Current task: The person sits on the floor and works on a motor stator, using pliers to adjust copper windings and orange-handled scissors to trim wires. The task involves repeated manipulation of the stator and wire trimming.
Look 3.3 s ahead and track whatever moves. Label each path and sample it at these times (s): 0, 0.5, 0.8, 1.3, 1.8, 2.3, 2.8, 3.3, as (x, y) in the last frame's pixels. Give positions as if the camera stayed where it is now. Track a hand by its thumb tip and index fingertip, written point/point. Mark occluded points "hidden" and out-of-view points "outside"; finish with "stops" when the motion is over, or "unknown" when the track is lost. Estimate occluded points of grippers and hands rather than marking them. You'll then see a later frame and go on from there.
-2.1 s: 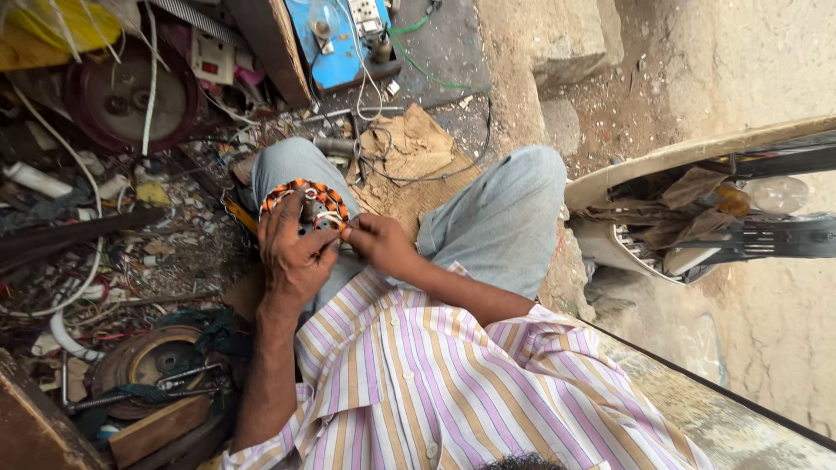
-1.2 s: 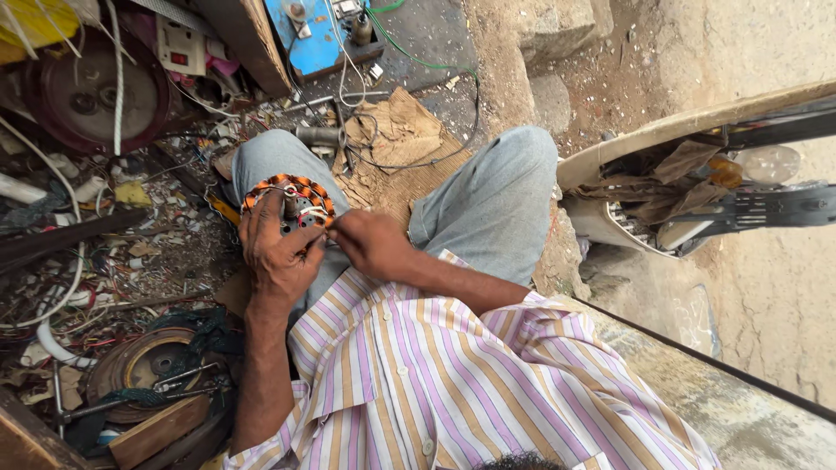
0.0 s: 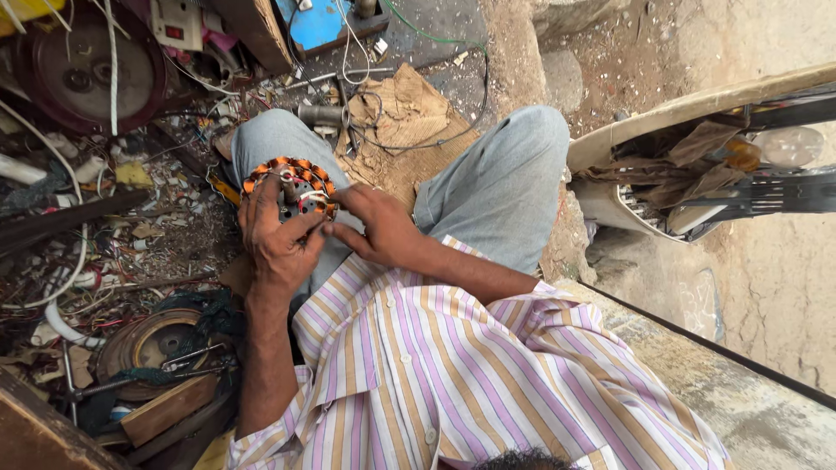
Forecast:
motor stator with copper windings: (289, 196) (289, 195) (288, 197) (288, 195) (289, 197) (289, 197) (289, 196) (308, 211)
left hand: (326, 227)/(318, 215) (306, 234)/(308, 218) (302, 229)/(307, 209) (309, 226)/(313, 208) (316, 220)/(309, 205) (315, 223)/(317, 201) (328, 220)/(318, 210) (304, 226)/(310, 219)

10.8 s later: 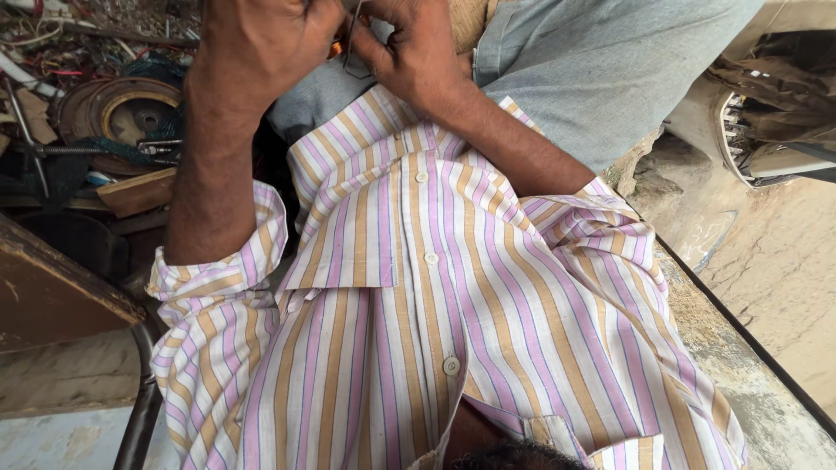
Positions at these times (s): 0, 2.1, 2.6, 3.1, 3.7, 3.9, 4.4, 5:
motor stator with copper windings: (313, 20) (343, 71) (336, 87) (324, 88) (332, 85) stops
orange-handled scissors: hidden hidden hidden (595, 23) (438, 109) (436, 108) (444, 117) (440, 123)
left hand: outside/(314, 21) (403, 105)/(397, 83) (433, 105)/(440, 81) (413, 82)/(400, 78) (388, 72)/(392, 72) (385, 75)/(387, 80) (396, 87)/(392, 91) (396, 93)/(396, 103)

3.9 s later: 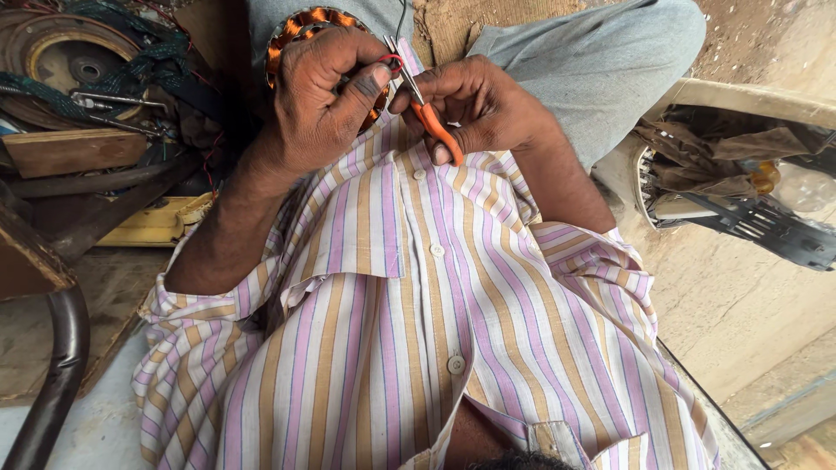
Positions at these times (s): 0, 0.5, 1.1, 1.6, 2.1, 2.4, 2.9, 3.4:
orange-handled scissors: (423, 107) (429, 118) (425, 122) (453, 109) (479, 165) (466, 150) (433, 130) (419, 129)
left hand: (382, 64)/(381, 71) (389, 79)/(383, 83) (386, 86)/(384, 96) (383, 79)/(390, 76) (417, 146)/(398, 62) (406, 128)/(401, 72) (388, 86)/(386, 62) (370, 75)/(383, 64)
right hand: (440, 159)/(401, 107) (453, 170)/(405, 121) (449, 172)/(404, 125) (476, 160)/(429, 116) (518, 215)/(460, 168) (495, 193)/(442, 154) (470, 182)/(409, 139) (438, 186)/(394, 137)

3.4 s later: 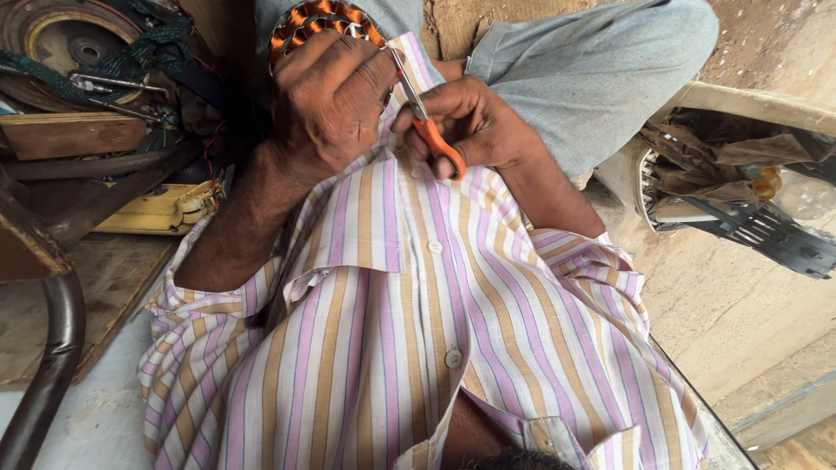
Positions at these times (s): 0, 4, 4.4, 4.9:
motor stator with copper windings: (329, 55) outside outside outside
orange-handled scissors: (425, 123) hidden (393, 53) (382, 60)
left hand: (377, 66)/(391, 55) outside outside outside
right hand: (442, 181)/(399, 130) outside outside outside

